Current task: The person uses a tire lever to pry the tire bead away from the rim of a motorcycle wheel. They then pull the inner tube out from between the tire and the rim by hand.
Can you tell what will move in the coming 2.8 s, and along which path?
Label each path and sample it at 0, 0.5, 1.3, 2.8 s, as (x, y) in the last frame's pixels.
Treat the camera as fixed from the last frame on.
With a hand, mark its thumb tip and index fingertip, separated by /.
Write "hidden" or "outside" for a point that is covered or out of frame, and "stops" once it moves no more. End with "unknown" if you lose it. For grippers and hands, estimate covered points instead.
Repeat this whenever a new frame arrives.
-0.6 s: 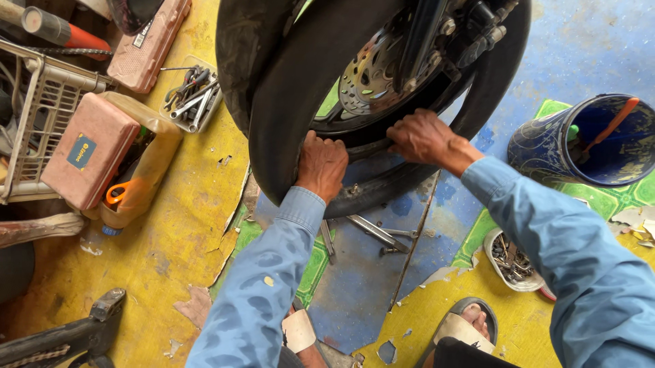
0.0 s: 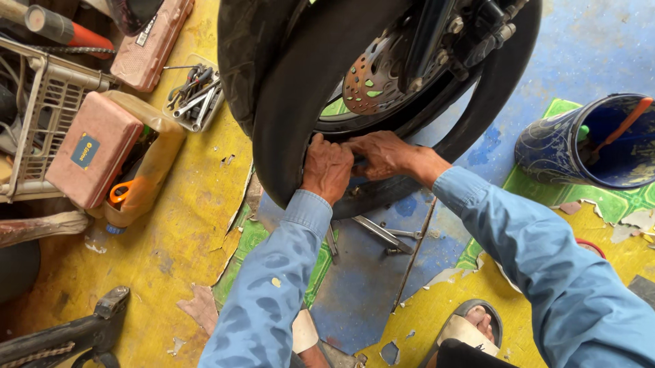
right hand: (351, 172)/(347, 157) (393, 154)/(399, 137) (347, 178)/(341, 155) (356, 173)/(350, 157)

